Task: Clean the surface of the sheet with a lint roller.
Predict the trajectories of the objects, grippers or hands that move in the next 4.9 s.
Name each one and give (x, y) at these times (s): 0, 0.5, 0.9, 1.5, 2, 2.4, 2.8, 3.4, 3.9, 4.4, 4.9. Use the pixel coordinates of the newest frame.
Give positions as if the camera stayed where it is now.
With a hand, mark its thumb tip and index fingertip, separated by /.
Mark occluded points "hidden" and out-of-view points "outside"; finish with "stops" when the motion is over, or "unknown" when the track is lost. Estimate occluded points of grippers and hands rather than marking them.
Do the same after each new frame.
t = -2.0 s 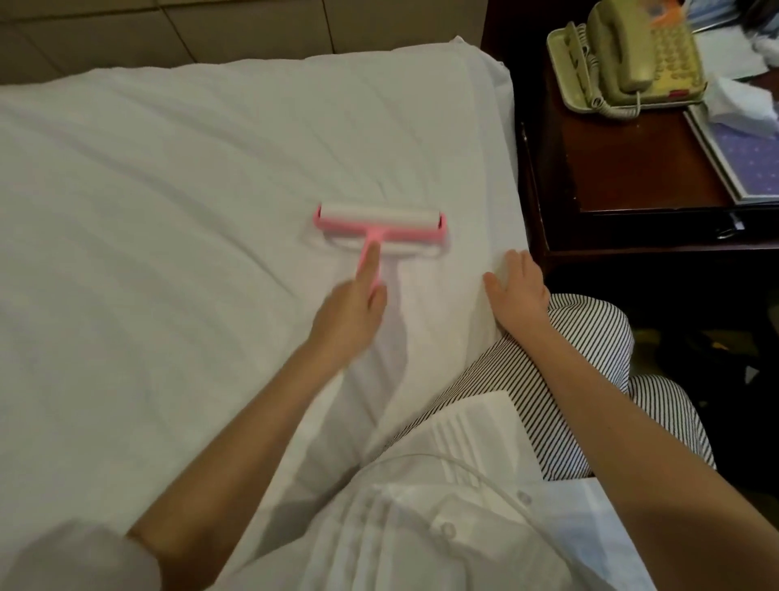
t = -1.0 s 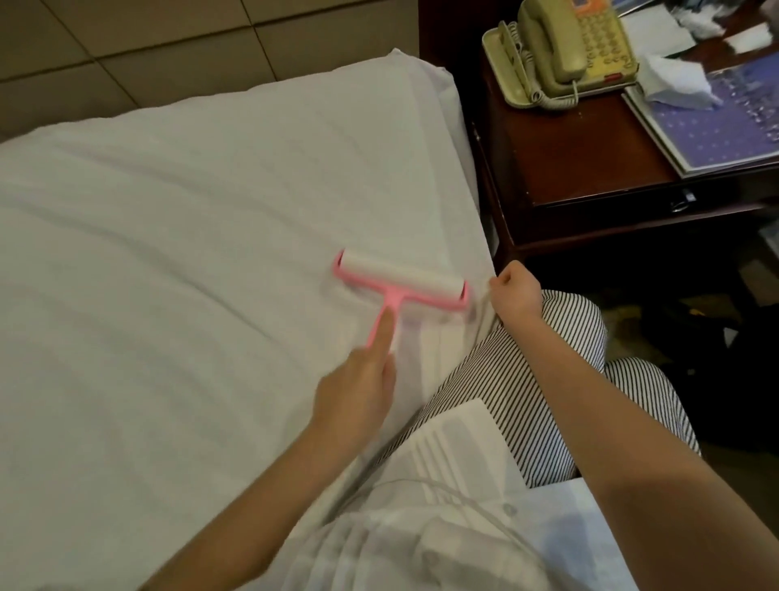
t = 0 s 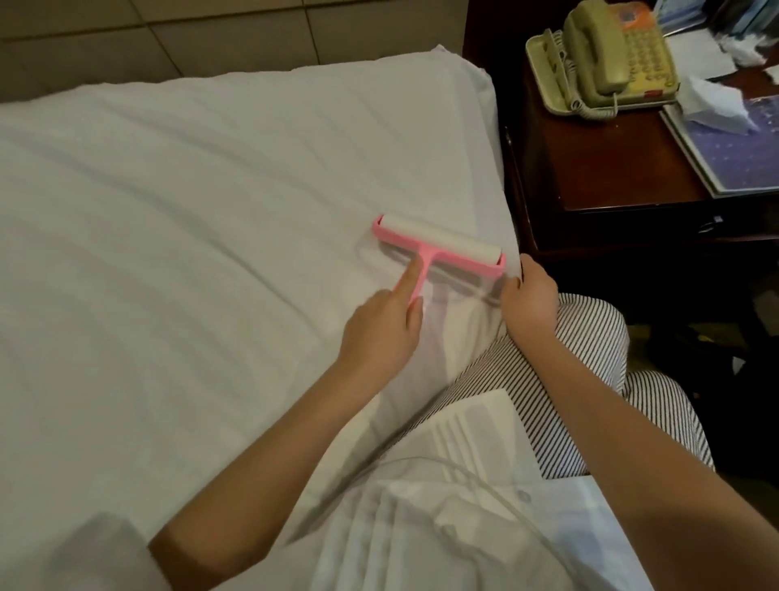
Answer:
pink lint roller: (437, 247) (302, 263) (308, 323) (322, 283) (331, 218) (330, 271) (328, 251) (340, 210) (345, 196) (339, 288) (347, 230)
left hand: (415, 295)/(414, 244) (303, 317)/(286, 267) (314, 400)/(293, 339) (331, 351)/(312, 297) (338, 272)/(323, 227) (333, 337)/(318, 287) (325, 305)/(314, 251) (341, 257)/(330, 211) (338, 250)/(331, 198) (318, 398)/(322, 325) (331, 294)/(327, 230)
right hand: (515, 278)/(507, 272) (399, 311)/(394, 276) (408, 308)/(403, 271) (416, 303)/(412, 269) (423, 300)/(421, 268) (417, 297)/(417, 266) (421, 301)/(418, 268) (423, 295)/(419, 264) stops

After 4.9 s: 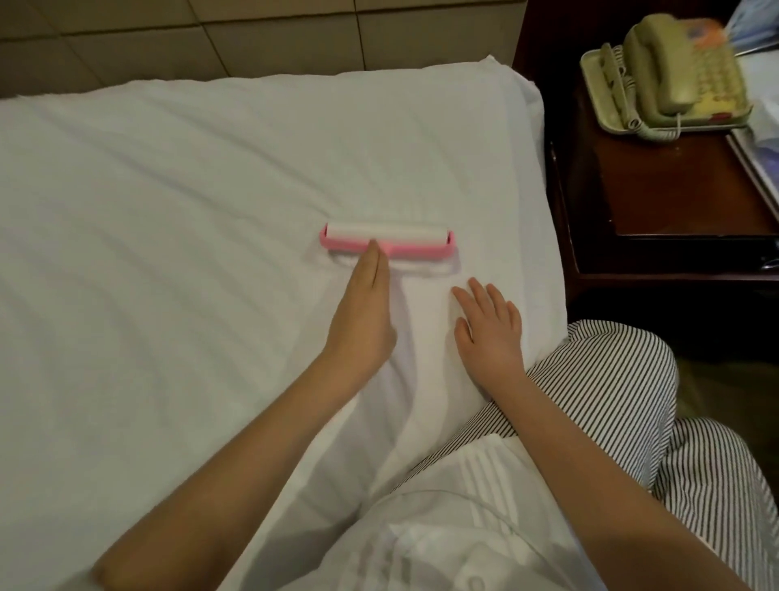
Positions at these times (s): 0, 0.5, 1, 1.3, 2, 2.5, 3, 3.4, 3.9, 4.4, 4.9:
pink lint roller: (387, 242) (398, 204) (379, 294) (407, 189) (410, 200) (395, 266) (338, 206) (349, 131) (354, 160) (353, 223) (361, 234)
left hand: (365, 308)/(366, 241) (381, 256)/(384, 194) (346, 359)/(362, 285) (400, 233)/(400, 176) (396, 246)/(409, 189) (367, 355)/(386, 288) (325, 277)/(322, 209) (348, 173)/(339, 132) (352, 215)/(346, 162) (355, 268)/(347, 222) (357, 328)/(351, 263)
right hand: (462, 315)/(456, 285) (474, 309)/(490, 270) (467, 304)/(476, 275) (469, 304)/(476, 272) (475, 309)/(487, 266) (476, 311)/(484, 275) (476, 270)/(480, 232) (438, 237)/(438, 207) (438, 239)/(435, 212) stops

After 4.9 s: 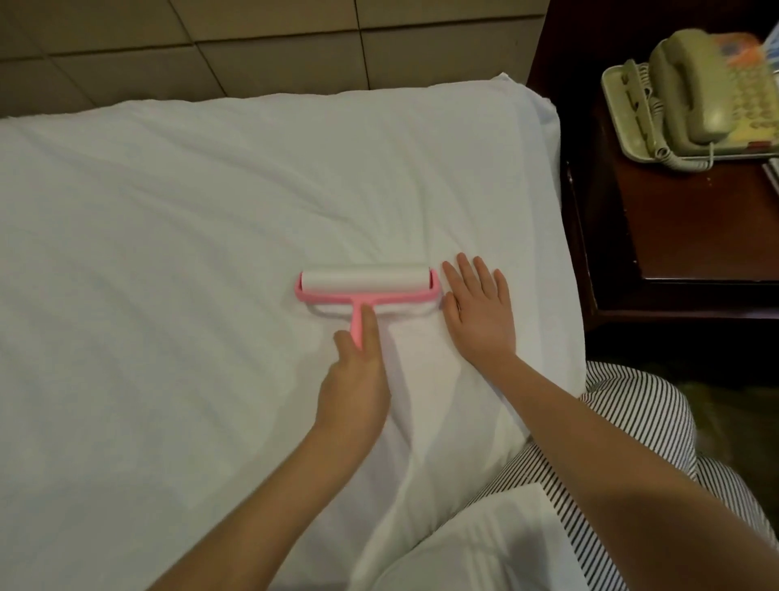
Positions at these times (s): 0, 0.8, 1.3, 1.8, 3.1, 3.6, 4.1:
pink lint roller: (366, 288) (364, 283) (375, 295) (385, 236) (394, 224) (400, 192) (374, 212)
left hand: (362, 391)/(356, 319) (362, 347)/(353, 288) (378, 378)/(371, 315) (383, 293)/(378, 242) (387, 283)/(390, 228) (393, 244)/(397, 193) (363, 258)/(367, 201)
right hand: (453, 293)/(448, 257) (456, 293)/(449, 269) (467, 292)/(464, 265) (476, 309)/(472, 282) (469, 307)/(473, 276) (471, 310)/(473, 277) (462, 253)/(465, 228)

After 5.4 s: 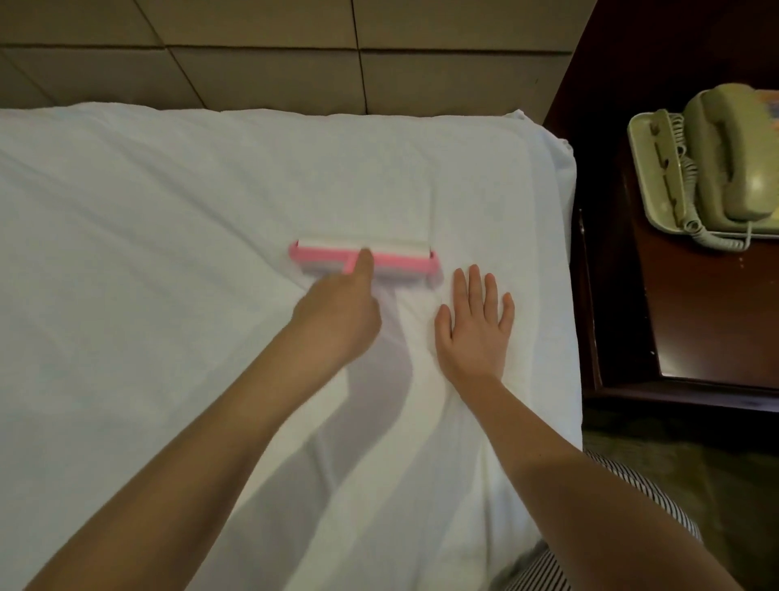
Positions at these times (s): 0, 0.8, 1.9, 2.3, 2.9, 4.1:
pink lint roller: (363, 256) (379, 182) (394, 167) (382, 225) (392, 207) (381, 166)
left hand: (363, 286)/(362, 236) (373, 222)/(380, 167) (383, 223)/(390, 172) (366, 271)/(371, 218) (383, 257)/(385, 203) (373, 200)/(383, 153)
right hand: (446, 307)/(462, 270) (447, 309)/(462, 268) (448, 308)/(462, 271) (448, 308)/(462, 270) (448, 308)/(462, 269) (432, 239)/(455, 204)

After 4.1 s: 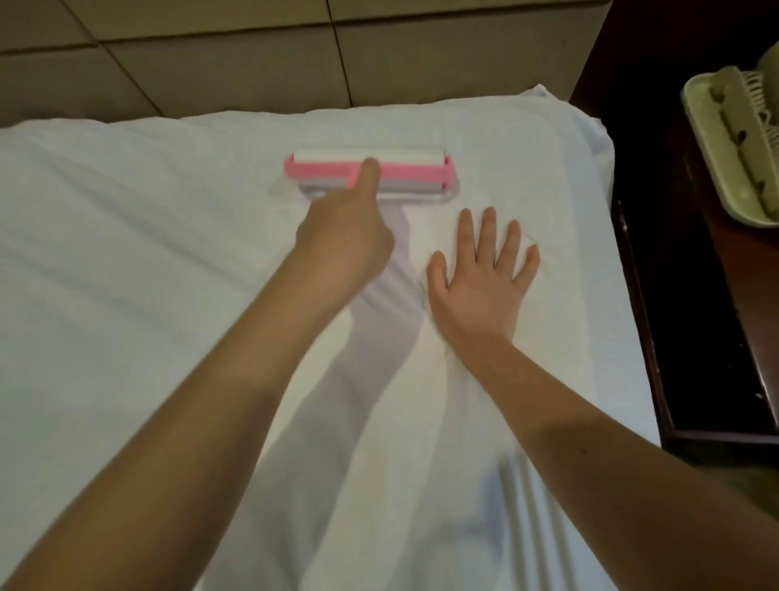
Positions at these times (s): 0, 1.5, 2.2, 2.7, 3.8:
pink lint roller: (369, 168) (314, 422) (284, 589) (330, 433) outside
left hand: (361, 214)/(370, 151) (281, 522)/(314, 401) outside (312, 518)/(333, 421) outside/(318, 583)
right hand: (442, 257)/(469, 209) (452, 425)/(460, 343) (458, 578)/(471, 455) outside/(468, 494) outside/(498, 516)

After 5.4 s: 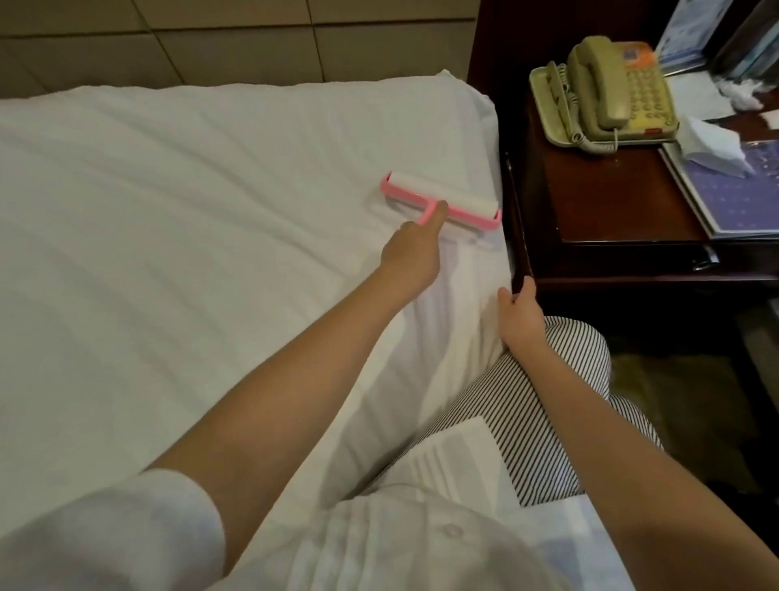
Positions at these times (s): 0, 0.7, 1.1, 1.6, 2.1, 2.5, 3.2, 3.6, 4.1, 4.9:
pink lint roller: (439, 202) (448, 206) (403, 273) (346, 305) (344, 271) (268, 282) (231, 307) (301, 225) (300, 233) (312, 205)
left hand: (422, 246)/(444, 199) (424, 258)/(445, 208) (357, 315)/(389, 262) (282, 349)/(322, 303) (283, 303)/(316, 260) (194, 325)/(237, 275) (161, 367)/(190, 300) (276, 279)/(295, 227) (279, 283)/(290, 231) (313, 251)/(316, 202)
right hand: (503, 287)/(523, 278) (518, 296)/(517, 299) (518, 295)/(518, 298) (492, 281)/(512, 280) (444, 295)/(449, 266) (385, 297)/(385, 265) (373, 299)/(376, 266) (369, 319)/(380, 281) (369, 330)/(382, 287) (400, 314)/(405, 282)

